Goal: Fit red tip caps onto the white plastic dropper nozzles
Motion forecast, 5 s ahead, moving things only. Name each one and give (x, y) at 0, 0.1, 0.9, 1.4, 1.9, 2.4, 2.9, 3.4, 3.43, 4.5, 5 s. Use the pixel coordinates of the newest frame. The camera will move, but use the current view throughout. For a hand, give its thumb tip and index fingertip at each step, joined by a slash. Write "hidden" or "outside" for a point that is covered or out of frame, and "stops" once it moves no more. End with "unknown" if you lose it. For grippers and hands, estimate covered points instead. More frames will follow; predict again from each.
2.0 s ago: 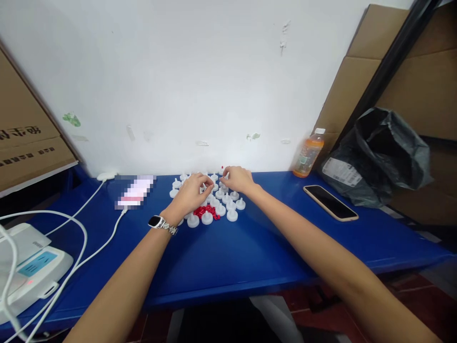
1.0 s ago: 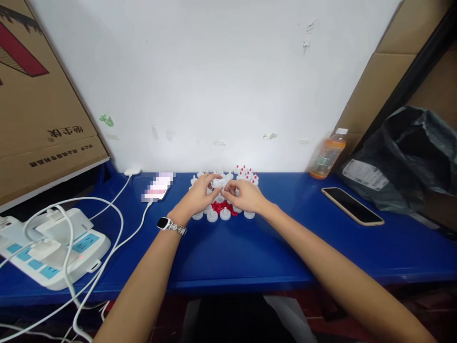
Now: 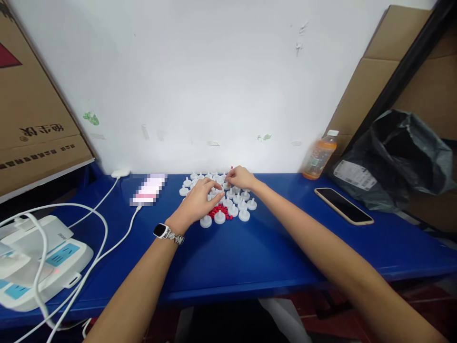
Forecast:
white plastic dropper nozzle: hidden (232, 177) (225, 184) (201, 173) (215, 188) (206, 187) (221, 178) (219, 187) (219, 186) hidden hidden
white plastic dropper nozzle: hidden hidden hidden hidden hidden hidden hidden hidden hidden (248, 182) (221, 183)
left hand: (223, 193)/(222, 191) (224, 193)/(222, 192) (231, 189)/(230, 179) (210, 179)/(211, 169) (221, 192)/(221, 180) (210, 192)/(212, 181) (220, 193)/(218, 175) (208, 187)/(215, 187) (208, 187)/(215, 188) (237, 182)/(239, 184) (227, 187)/(226, 180)
right hand: (229, 180)/(226, 181) (232, 175)/(229, 176) (231, 178)/(233, 180) (228, 170)/(234, 185) (223, 179)/(221, 186) (221, 199)/(216, 195) (226, 175)/(228, 176) (223, 184)/(219, 185) (222, 183)/(218, 185) (251, 180)/(251, 178) (225, 176)/(229, 179)

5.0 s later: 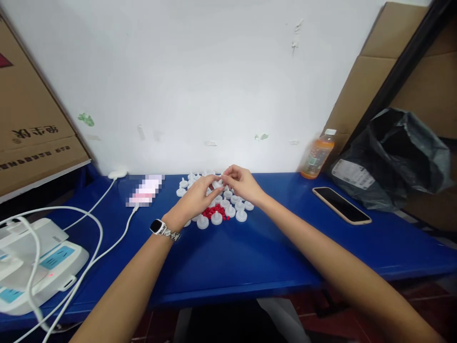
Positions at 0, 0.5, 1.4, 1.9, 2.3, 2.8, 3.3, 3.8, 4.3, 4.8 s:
white plastic dropper nozzle: (217, 184) (191, 179) (219, 190) hidden hidden hidden hidden hidden hidden hidden
white plastic dropper nozzle: hidden hidden hidden (236, 175) (233, 179) (215, 186) (197, 181) (218, 187) (216, 191) hidden
left hand: (223, 188)/(222, 180) (202, 184)/(202, 174) (207, 192)/(205, 191) (215, 190)/(214, 191) (225, 183)/(223, 184) (222, 191)/(222, 184) (205, 183)/(205, 174) (218, 196)/(215, 179) (214, 196)/(212, 188) (228, 189)/(226, 187)
right hand: (221, 177)/(225, 180) (226, 181)/(232, 191) (223, 188)/(219, 190) (239, 173)/(234, 171) (238, 178)/(238, 177) (220, 182)/(223, 187) (221, 190)/(225, 199) (221, 183)/(222, 185) (217, 188)/(214, 188) (237, 177)/(237, 172)

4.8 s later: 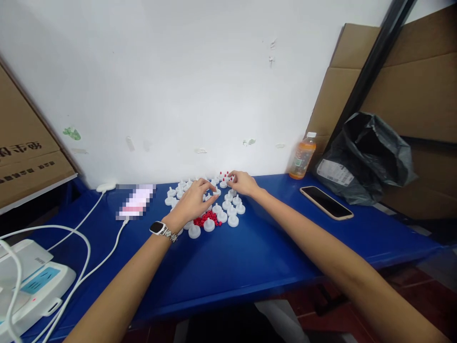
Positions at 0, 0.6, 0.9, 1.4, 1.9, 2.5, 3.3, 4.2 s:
white plastic dropper nozzle: (230, 182) (209, 193) (210, 191) (197, 193) (218, 198) hidden hidden hidden
white plastic dropper nozzle: hidden hidden hidden hidden hidden (232, 182) (206, 193) (180, 183)
left hand: (219, 195)/(217, 193) (214, 199)/(213, 188) (212, 197)/(216, 187) (204, 200)/(205, 190) (209, 201)/(207, 193) (219, 190)/(218, 191) (212, 197)/(212, 189) (183, 179)/(192, 182)
right hand: (228, 182)/(228, 178) (213, 185)/(218, 189) (215, 182)/(220, 194) (209, 192)/(210, 198) (220, 195)/(218, 196) (232, 180)/(232, 176) (209, 189)/(213, 192) unknown

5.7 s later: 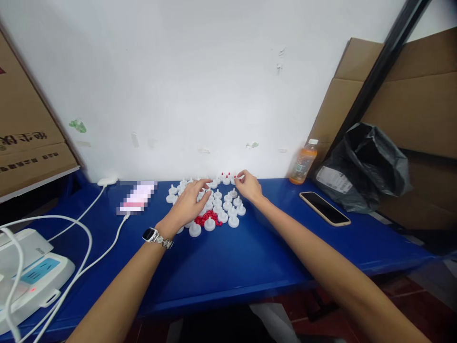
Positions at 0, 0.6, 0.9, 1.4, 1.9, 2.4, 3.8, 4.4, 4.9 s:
white plastic dropper nozzle: (236, 181) (211, 191) (210, 192) (197, 188) (207, 195) (220, 186) hidden hidden hidden
white plastic dropper nozzle: hidden hidden hidden hidden hidden hidden (220, 189) (213, 193) (199, 186)
left hand: (212, 192)/(213, 182) (216, 197)/(215, 185) (215, 198)/(216, 189) (203, 193)/(204, 184) (214, 201)/(211, 186) (213, 200)/(211, 191) (222, 196)/(220, 183) (217, 200)/(220, 189) (199, 183)/(203, 187)
right hand: (234, 180)/(235, 177) (215, 184)/(219, 186) (213, 185)/(216, 196) (212, 194)/(222, 201) (212, 192)/(214, 194) (221, 184)/(219, 184) (222, 184)/(226, 186) (217, 182)/(224, 197) (212, 202)/(216, 208)

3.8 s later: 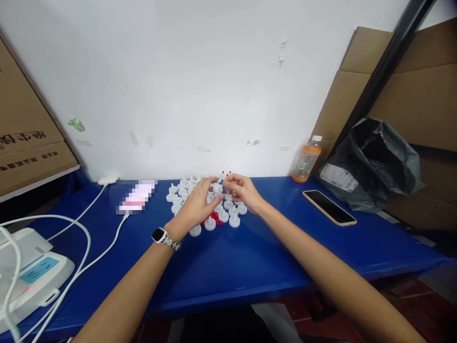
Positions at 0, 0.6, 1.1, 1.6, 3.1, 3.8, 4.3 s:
white plastic dropper nozzle: (220, 188) (213, 192) (199, 185) (215, 194) hidden hidden hidden
white plastic dropper nozzle: hidden hidden hidden hidden (227, 179) (210, 192) (211, 190)
left hand: (223, 195)/(221, 181) (217, 199)/(220, 188) (199, 182)/(203, 185) (220, 200)/(217, 189) (221, 187)/(220, 190) (213, 197)/(215, 187) (211, 192)/(214, 185)
right hand: (222, 183)/(227, 185) (217, 181)/(224, 196) (213, 201)/(216, 207) (221, 189)/(221, 192) (227, 178)/(229, 177) (215, 183)/(220, 196) unknown

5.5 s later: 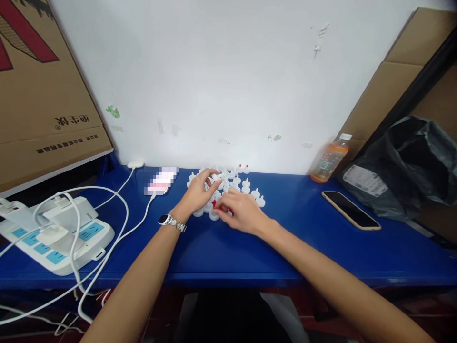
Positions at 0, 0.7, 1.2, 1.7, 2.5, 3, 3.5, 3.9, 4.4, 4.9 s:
white plastic dropper nozzle: (215, 178) (220, 180) (221, 188) (223, 187) hidden hidden hidden hidden hidden hidden
white plastic dropper nozzle: (241, 170) (241, 170) (241, 170) (241, 170) (240, 169) (237, 165) (236, 177) (211, 170) (227, 183) (233, 187)
left hand: (221, 181)/(221, 175) (217, 183)/(217, 178) (216, 181)/(216, 182) (217, 183)/(218, 185) (235, 176)/(234, 179) (228, 178)/(226, 170) (239, 183)/(238, 177) (214, 161)/(212, 183) (232, 188)/(231, 181) (227, 184)/(221, 181)
right hand: (217, 211)/(218, 211) (225, 177)/(226, 178) (224, 186)/(223, 187) (224, 186)/(222, 188) (244, 169)/(244, 166) (240, 162)/(242, 163) (240, 167)/(244, 183) (245, 172)/(245, 188) (233, 180)/(233, 180) (236, 185)/(232, 187)

